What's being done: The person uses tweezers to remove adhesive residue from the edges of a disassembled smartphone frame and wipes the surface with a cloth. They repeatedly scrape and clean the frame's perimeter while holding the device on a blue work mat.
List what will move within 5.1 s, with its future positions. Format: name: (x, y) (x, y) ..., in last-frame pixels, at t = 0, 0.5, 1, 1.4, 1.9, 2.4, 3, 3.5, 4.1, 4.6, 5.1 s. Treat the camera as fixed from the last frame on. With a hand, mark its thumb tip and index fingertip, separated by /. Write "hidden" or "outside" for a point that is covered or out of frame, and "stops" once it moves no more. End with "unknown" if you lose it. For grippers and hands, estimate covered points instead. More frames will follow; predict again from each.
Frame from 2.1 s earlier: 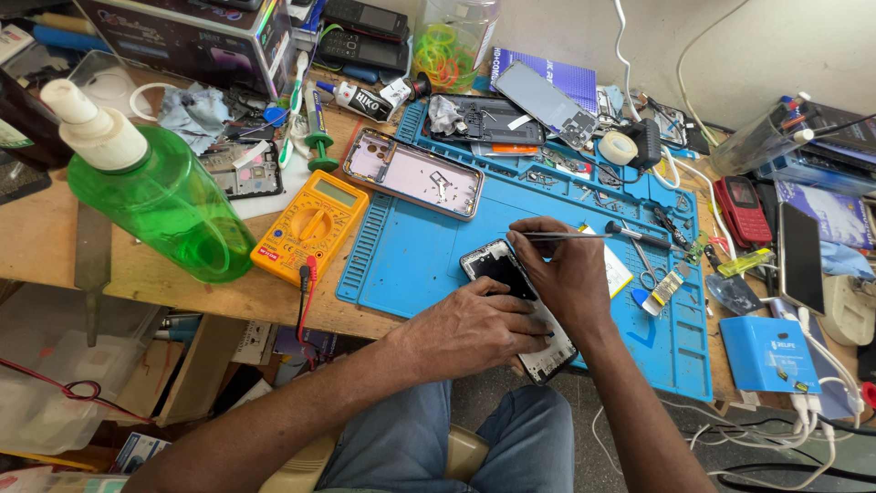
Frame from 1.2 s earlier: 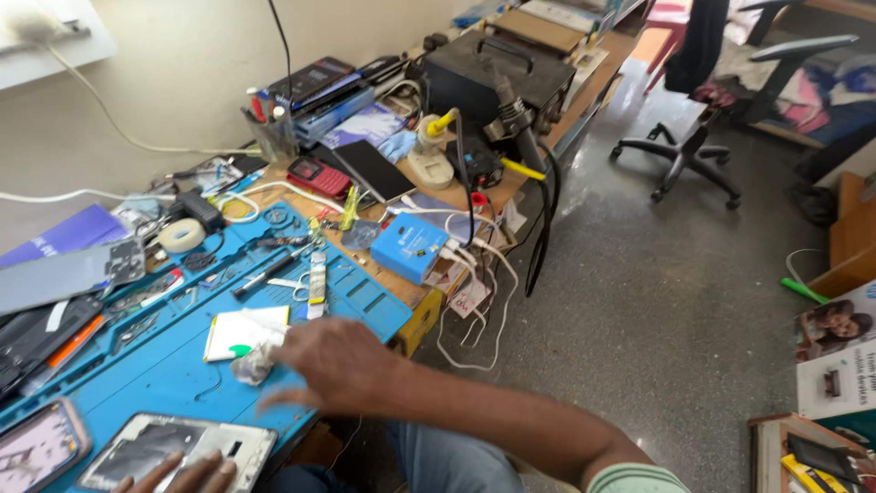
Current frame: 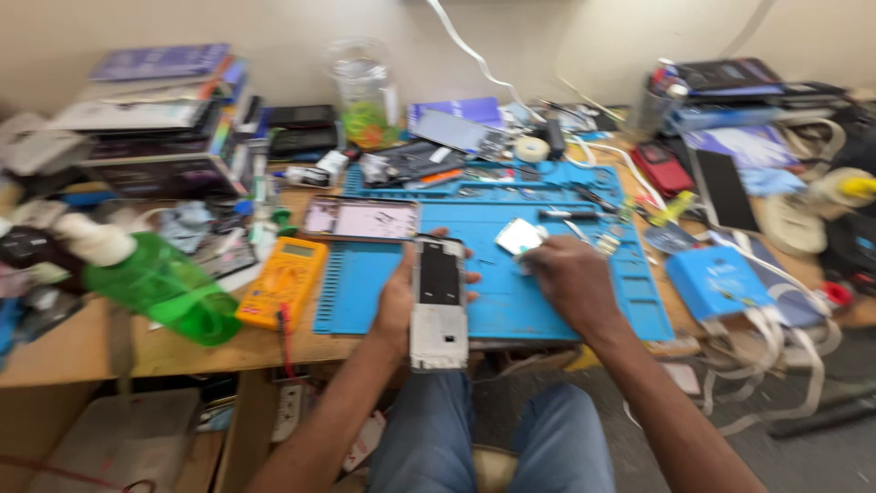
silver and black smartphone frame: (439, 303) (441, 300) (440, 299) (438, 299) (441, 301) (441, 300) (436, 299) (435, 296) (432, 284) (582, 249) (575, 238)
crumpled whitish cleaning cloth: (528, 255) (454, 240) (478, 247) (464, 243) (469, 253) (455, 245) (493, 248) stops
left hand: (405, 241)/(446, 230) (414, 243)/(462, 253) (416, 244)/(462, 256) (412, 243)/(460, 250) (415, 246)/(460, 249) (412, 243)/(457, 250) (396, 247)/(434, 227) (380, 244)/(430, 228) (372, 241)/(419, 217) (324, 236)/(315, 205) (449, 297)/(453, 256)
right hand: (527, 262)/(521, 252) (461, 242)/(457, 231) (468, 245)/(476, 244) (479, 241)/(475, 232) (468, 252)/(473, 257) (457, 245)/(458, 237) (544, 257)/(543, 224) (440, 280)/(434, 224) (448, 308)/(470, 232) (622, 297)/(575, 258) (600, 268)/(578, 245)

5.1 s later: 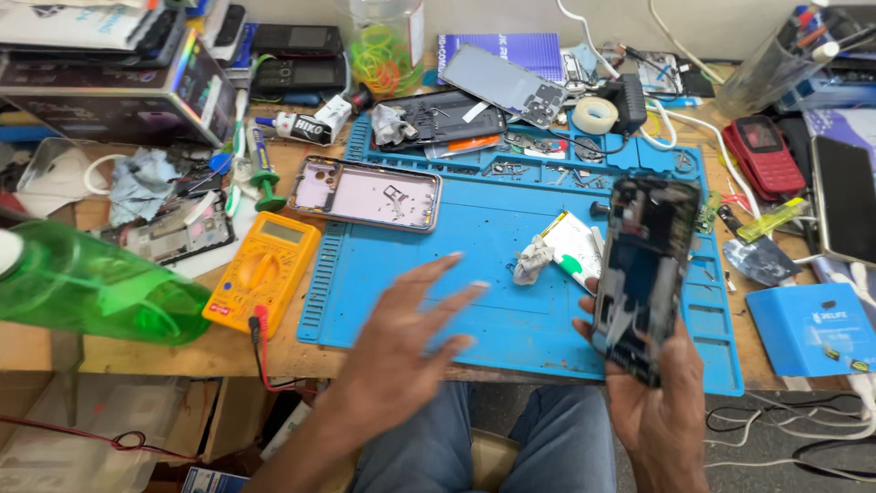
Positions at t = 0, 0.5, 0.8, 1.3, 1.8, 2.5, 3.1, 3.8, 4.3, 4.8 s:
silver and black smartphone frame: (645, 278) (742, 301) (721, 320) (685, 327) (416, 333) (456, 321) (455, 313) (445, 315) (438, 298) (455, 315)
crumpled whitish cleaning cloth: (532, 260) (532, 260) (532, 260) (532, 260) (501, 254) (447, 244) (440, 244) (471, 286) (452, 300) (453, 233)
left hand: (464, 343)/(474, 287) (593, 399)/(620, 375) (423, 327)/(406, 310) (379, 316)/(359, 279) (278, 276)/(358, 213) (358, 244)/(440, 214) (369, 244)/(427, 199) (343, 252)/(409, 210) (327, 251)/(391, 244) (353, 257)/(415, 235)
right hand: (683, 344)/(643, 277) (769, 352)/(736, 274) (725, 321)/(728, 289) (630, 345)/(666, 298) (522, 304)/(531, 259) (454, 264)/(435, 245) (446, 251)/(430, 221) (483, 306)/(473, 279) (434, 337)/(436, 287) (452, 250)/(443, 220)

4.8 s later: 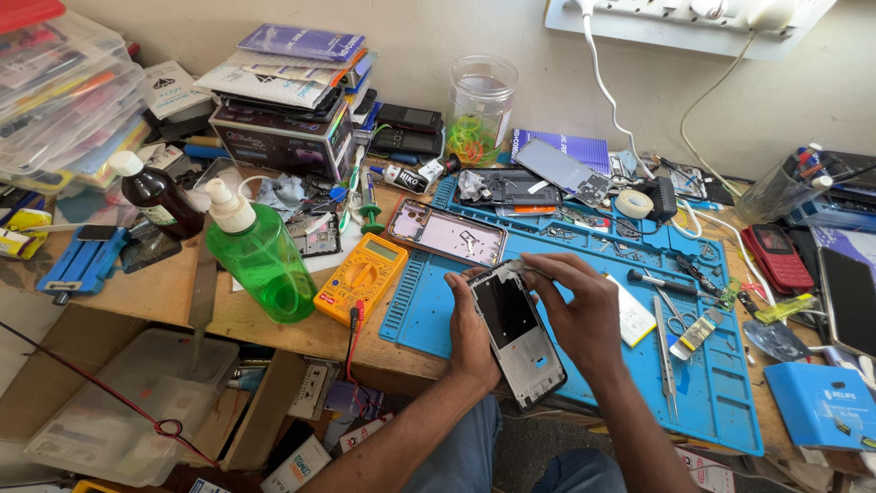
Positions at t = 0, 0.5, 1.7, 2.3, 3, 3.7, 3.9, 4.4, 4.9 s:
long metal tweezers: (665, 355) (665, 355) (665, 355) (665, 355) (673, 362) (592, 329) (566, 311) stops
crumpled whitish cleaning cloth: (524, 271) (527, 264) hidden (501, 290) (652, 294) stops
right hand: (526, 279)/(523, 257) (521, 265)/(515, 256) (483, 304)/(481, 287) (497, 303)/(488, 285) (662, 381)/(687, 355) (540, 315)/(543, 295) (515, 292)/(516, 274) stops

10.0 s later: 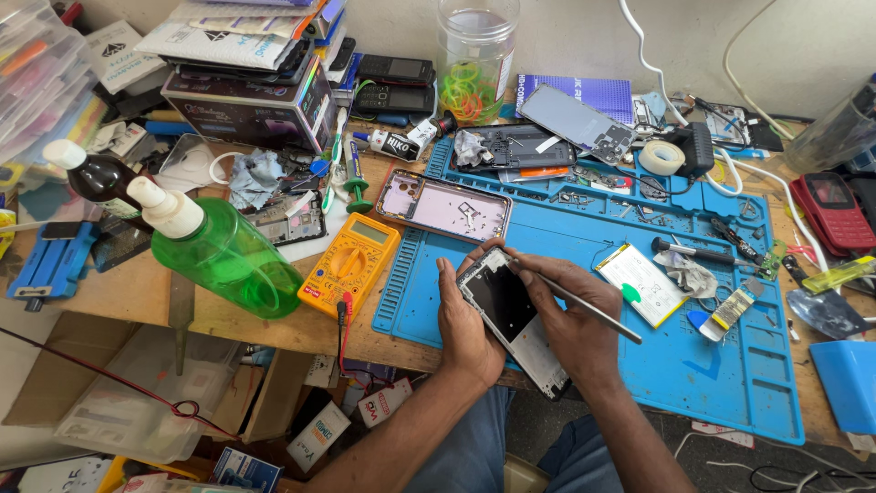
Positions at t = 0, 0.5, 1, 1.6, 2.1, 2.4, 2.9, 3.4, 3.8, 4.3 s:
silver and black smartphone frame: (513, 322) (512, 324) (513, 323) (519, 320) (520, 319) (522, 319) (521, 315) (498, 316) (571, 356) (504, 281)
long metal tweezers: (578, 300) (572, 308) (565, 309) (592, 317) (589, 308) (613, 326) (608, 316) (743, 309) (793, 327) (793, 327)
crumpled whitish cleaning cloth: (686, 273) (686, 273) (686, 273) (686, 273) (686, 273) (686, 273) (686, 273) (686, 273) (722, 302) (714, 262)
left hand: (437, 263)/(495, 243) (437, 264)/(493, 243) (434, 264)/(491, 243) (432, 262)/(490, 242) (433, 263)/(491, 243) (434, 259)/(492, 242) (437, 260)/(493, 241) (404, 278)/(458, 245) (564, 417)/(602, 302) (415, 232)/(485, 196)
right hand: (524, 278)/(520, 258) (524, 277)/(522, 259) (524, 277)/(522, 259) (540, 286)/(541, 270) (534, 281)/(537, 265) (549, 288)/(547, 275) (548, 291)/(549, 277) (717, 327)/(739, 379) (700, 314)/(704, 296) (711, 275)/(716, 265)

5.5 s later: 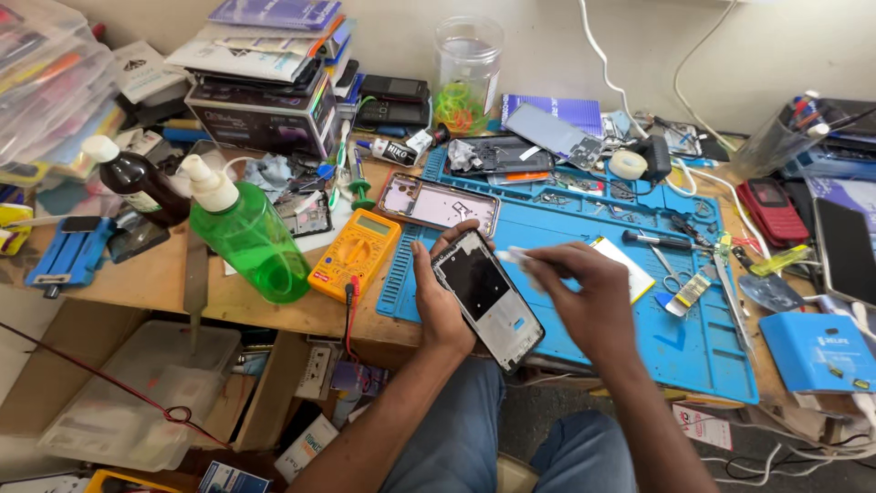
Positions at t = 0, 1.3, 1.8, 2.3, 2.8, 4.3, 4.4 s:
silver and black smartphone frame: (487, 300) (484, 297) (478, 266) (479, 262) (491, 265) (494, 291) (496, 294)
crumpled whitish cleaning cloth: (517, 260) (543, 323) (530, 274) (540, 274) (516, 320) (482, 292) (483, 281)
left hand: (412, 240)/(470, 225) (411, 241)/(466, 226) (399, 242)/(444, 208) (401, 238)/(446, 204) (421, 229)/(457, 203) (445, 230)/(494, 214) (444, 229)/(491, 215)
right hand: (532, 271)/(530, 258) (541, 317)/(547, 313) (539, 283)/(535, 271) (543, 302)/(529, 280) (524, 335)/(515, 313) (508, 291)/(488, 266) (515, 279)/(500, 253)

